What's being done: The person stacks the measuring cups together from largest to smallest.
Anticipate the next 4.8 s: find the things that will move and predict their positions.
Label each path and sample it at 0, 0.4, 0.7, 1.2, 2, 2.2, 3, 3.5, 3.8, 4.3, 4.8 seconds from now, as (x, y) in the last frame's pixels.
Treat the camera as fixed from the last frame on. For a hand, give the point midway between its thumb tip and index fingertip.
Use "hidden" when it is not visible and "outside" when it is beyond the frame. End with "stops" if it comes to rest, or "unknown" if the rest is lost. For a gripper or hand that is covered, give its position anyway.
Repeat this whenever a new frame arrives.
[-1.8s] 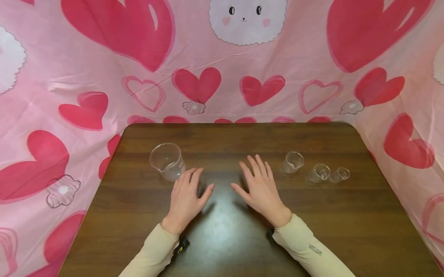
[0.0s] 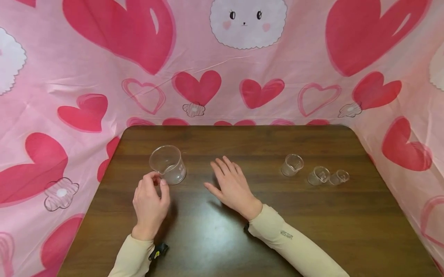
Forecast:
large clear glass beaker: (168, 165) (168, 165) (168, 165) (168, 165) (168, 165) (168, 165) (176, 166) (184, 168) (189, 169) (198, 170) (206, 172)
left hand: (157, 181) (148, 179) (145, 175) (147, 167) (152, 162) (153, 161) (160, 165) (170, 168) (176, 169) (186, 172) (194, 174)
right hand: (207, 175) (199, 172) (193, 170) (183, 167) (176, 164) (174, 164) (182, 165) (190, 167) (195, 167) (205, 168) (214, 170)

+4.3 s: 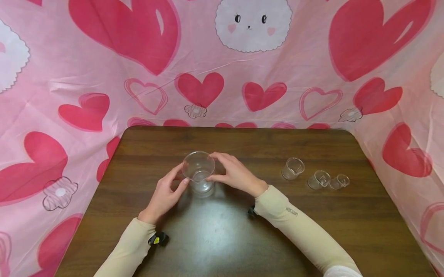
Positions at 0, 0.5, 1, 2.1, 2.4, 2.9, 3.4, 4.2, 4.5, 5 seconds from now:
large clear glass beaker: (200, 172) (207, 173) (217, 176) (235, 181) (238, 183) (242, 185) (242, 188) stops
left hand: (187, 173) (195, 176) (207, 179) (227, 181) (231, 182) (237, 185) (239, 187) stops
right hand: (207, 170) (215, 172) (226, 176) (244, 180) (247, 182) (251, 186) (252, 189) (252, 190) (253, 191) (260, 189)

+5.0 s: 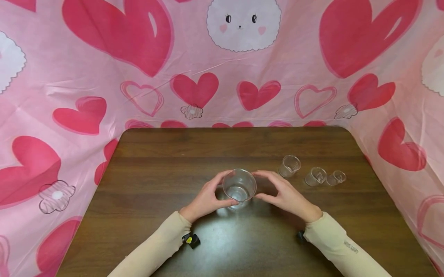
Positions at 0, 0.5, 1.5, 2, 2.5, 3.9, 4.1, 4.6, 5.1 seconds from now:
right hand: (256, 187) (265, 184) (281, 171) (289, 166) (291, 164) (290, 164) (291, 164) (288, 166) (283, 167)

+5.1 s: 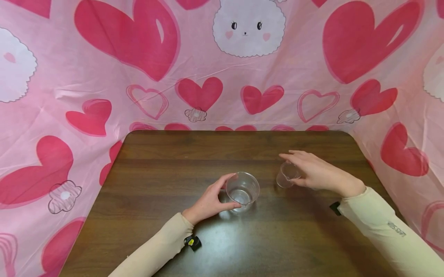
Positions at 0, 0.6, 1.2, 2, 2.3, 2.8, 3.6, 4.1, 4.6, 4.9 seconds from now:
medium clear glass beaker: (289, 175) (283, 174) (276, 175) (267, 177) (261, 176) (254, 178) (247, 185) (245, 189) (244, 191) (243, 192)
right hand: (287, 171) (281, 170) (273, 171) (263, 175) (257, 175) (250, 177) (243, 183) (241, 187) (241, 190) (242, 192)

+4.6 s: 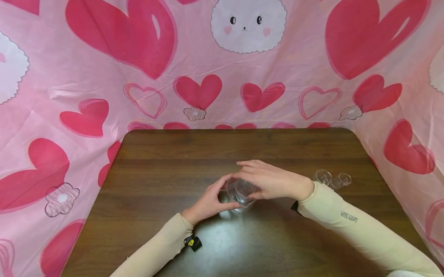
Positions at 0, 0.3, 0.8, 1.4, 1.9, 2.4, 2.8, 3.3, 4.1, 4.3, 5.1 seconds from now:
right hand: (241, 190) (242, 192) (242, 192) (242, 193) (241, 194) (240, 196) (239, 196) (239, 196) (248, 188) (251, 186) (276, 181)

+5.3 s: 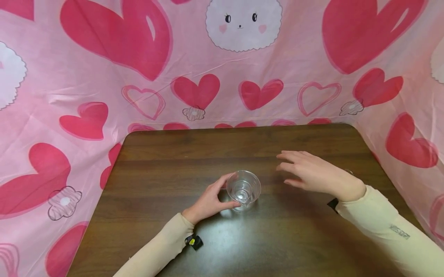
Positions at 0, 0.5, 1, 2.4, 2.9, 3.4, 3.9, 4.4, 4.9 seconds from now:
small clear glass beaker: (323, 174) (323, 174) (323, 174) (323, 174) (320, 175) (321, 174) (318, 175) (316, 176) (312, 176)
right hand: (284, 178) (303, 177) (315, 177) (327, 175) (327, 175) (328, 175) (326, 176) (322, 175) (319, 176)

